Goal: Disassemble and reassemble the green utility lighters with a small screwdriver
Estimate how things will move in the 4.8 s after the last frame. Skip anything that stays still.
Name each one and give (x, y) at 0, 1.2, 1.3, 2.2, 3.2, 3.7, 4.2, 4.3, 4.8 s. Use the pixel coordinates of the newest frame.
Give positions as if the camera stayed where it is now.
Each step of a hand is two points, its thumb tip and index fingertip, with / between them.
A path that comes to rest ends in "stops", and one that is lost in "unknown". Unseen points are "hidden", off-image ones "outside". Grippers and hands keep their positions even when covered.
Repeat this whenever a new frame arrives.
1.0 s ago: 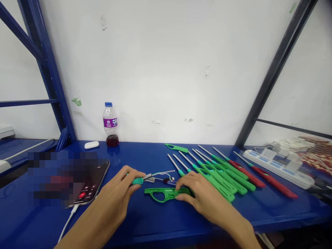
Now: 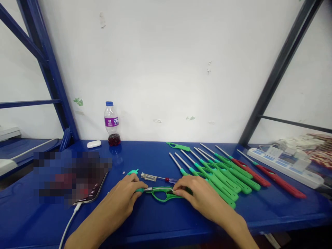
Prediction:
metal nozzle tube with teal collar and wires: (140, 190) (145, 192) (145, 193) (141, 193) (136, 195) (136, 196) (116, 201) (116, 201) (120, 200)
teal plastic trigger: (133, 172) (133, 172) (133, 172) (133, 172) (133, 172) (139, 172) (161, 195) (163, 195) (165, 193)
left hand: (140, 189)/(148, 189) (136, 191)/(147, 193) (136, 191)/(145, 195) (139, 193)/(146, 197) (129, 172)/(132, 167) (135, 171)/(137, 169) (154, 192)/(158, 194) (156, 192)/(159, 196) (157, 191)/(161, 193)

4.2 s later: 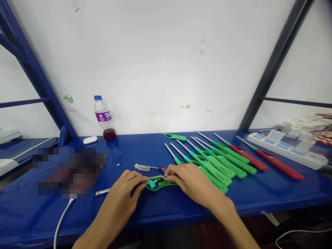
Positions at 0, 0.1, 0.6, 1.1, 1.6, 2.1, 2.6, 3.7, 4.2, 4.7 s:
metal nozzle tube with teal collar and wires: (105, 192) (105, 191) (108, 191) (108, 192) (107, 192) (110, 188) (111, 188) (111, 188) (127, 185) (130, 188)
left hand: (144, 181)/(150, 183) (146, 182)/(150, 185) (148, 181)/(153, 183) (149, 181)/(153, 185) (149, 180)/(153, 182) (145, 179)/(155, 179) (151, 182)/(158, 180) (155, 185)/(155, 186) (134, 183)/(140, 181) (134, 186)/(140, 190)
right hand: (166, 175)/(166, 180) (166, 176)/(166, 180) (166, 177)/(165, 182) (166, 178)/(163, 183) (164, 178)/(163, 182) (164, 183)/(162, 182) (167, 181)/(163, 183) (167, 183)/(166, 191) (169, 187)/(166, 191) (168, 187)/(166, 190)

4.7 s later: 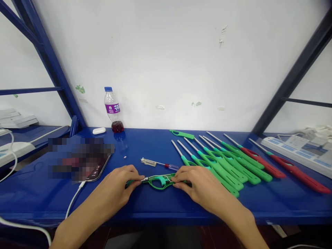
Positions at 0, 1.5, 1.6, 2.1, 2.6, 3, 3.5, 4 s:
open green lighter casing half: (167, 183) (166, 187) (166, 187) stops
metal nozzle tube with teal collar and wires: (136, 181) (143, 181) (143, 180) (143, 182) (105, 186) (106, 186) (104, 190) (106, 188)
teal plastic trigger: (162, 181) (162, 185) (162, 184) (162, 185) stops
left hand: (141, 179)/(145, 183) (136, 179)/(151, 178) (135, 179)/(150, 180) (136, 180)/(151, 180) (129, 184)/(152, 180) (130, 184)/(151, 182) (130, 186)/(152, 186) (131, 187)/(155, 183)
right hand: (175, 184)/(172, 187) (168, 178)/(165, 183) (167, 180)/(165, 182) (167, 180)/(160, 182) (168, 180)/(158, 179) (170, 181)/(154, 179) (171, 181)/(154, 183) (169, 181)/(156, 182)

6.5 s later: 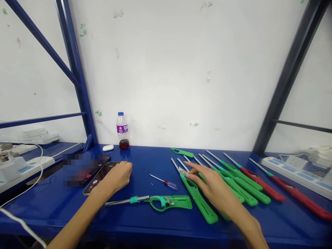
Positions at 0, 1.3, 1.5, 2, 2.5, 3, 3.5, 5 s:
clear lighter fuel tank: (185, 173) (163, 190) (163, 190) (163, 191) (157, 193) (156, 191) (157, 192) (164, 180)
tiny white plastic lever: hidden (154, 191) (155, 191) (155, 192) (151, 192) (151, 191) (149, 191) (159, 179)
left hand: (135, 173)/(132, 170) (154, 185)/(154, 188) (156, 187)/(155, 189) (155, 189)/(153, 191) (152, 184)/(143, 190) (149, 180)/(136, 186) (148, 179)/(136, 187) (150, 178)/(148, 186)
right hand: (189, 174)/(184, 163) (165, 193)/(159, 194) (165, 191)/(160, 192) (166, 192)/(160, 194) (163, 196)/(157, 201) (160, 192)/(160, 198) (159, 192)/(158, 198) (167, 183)/(159, 178)

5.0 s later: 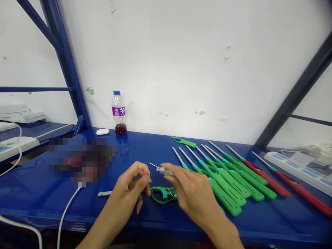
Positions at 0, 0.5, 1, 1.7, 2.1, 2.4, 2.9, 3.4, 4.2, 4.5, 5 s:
metal nozzle tube with teal collar and wires: (106, 194) (135, 190) (134, 189) (107, 188) (107, 188) (115, 188) stops
clear lighter fuel tank: (167, 172) (181, 179) (179, 186) (182, 188) (183, 188) (182, 189) (182, 188) (176, 185) (174, 186) (171, 186) (174, 185)
tiny white plastic lever: (161, 170) (179, 179) (177, 186) (179, 189) (180, 189) (179, 190) (177, 187) (171, 184) stops
left hand: (152, 170)/(148, 178) (149, 182)/(153, 182) (145, 185)/(150, 193) (137, 185)/(149, 193) (138, 184)/(150, 188) (159, 188)/(167, 176) (161, 183)/(166, 185) (163, 184)/(169, 184) (162, 185)/(169, 187) (162, 184)/(170, 187) (163, 184)/(166, 190)
right hand: (170, 175)/(162, 170) (181, 189)/(184, 190) (185, 188)/(180, 195) (192, 191)/(179, 196) (190, 186)/(175, 192) (184, 186)/(176, 196) (177, 193)/(181, 189) (173, 188)/(173, 191) (172, 188)/(171, 193) (170, 188)/(170, 194) (173, 187)/(173, 194)

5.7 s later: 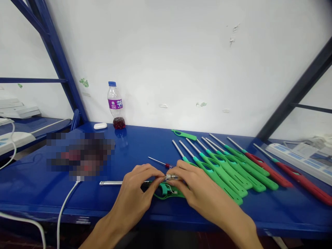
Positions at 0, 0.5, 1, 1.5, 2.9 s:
metal nozzle tube with teal collar and wires: (112, 183) (112, 183) (134, 182) (143, 182) (142, 183)
clear lighter fuel tank: (173, 178) (176, 178) (182, 181) (184, 186) (180, 191)
tiny white plastic lever: (168, 177) (171, 177) (175, 181) (177, 188) (174, 190)
left hand: (162, 176)/(166, 181) (159, 175)/(166, 174) (142, 180)/(147, 185) (141, 177)/(145, 188) (141, 180)/(145, 187)
right hand: (173, 178)/(169, 187) (175, 180)/(169, 182) (179, 183)/(176, 182) (179, 191)/(179, 192) (182, 191)/(177, 200)

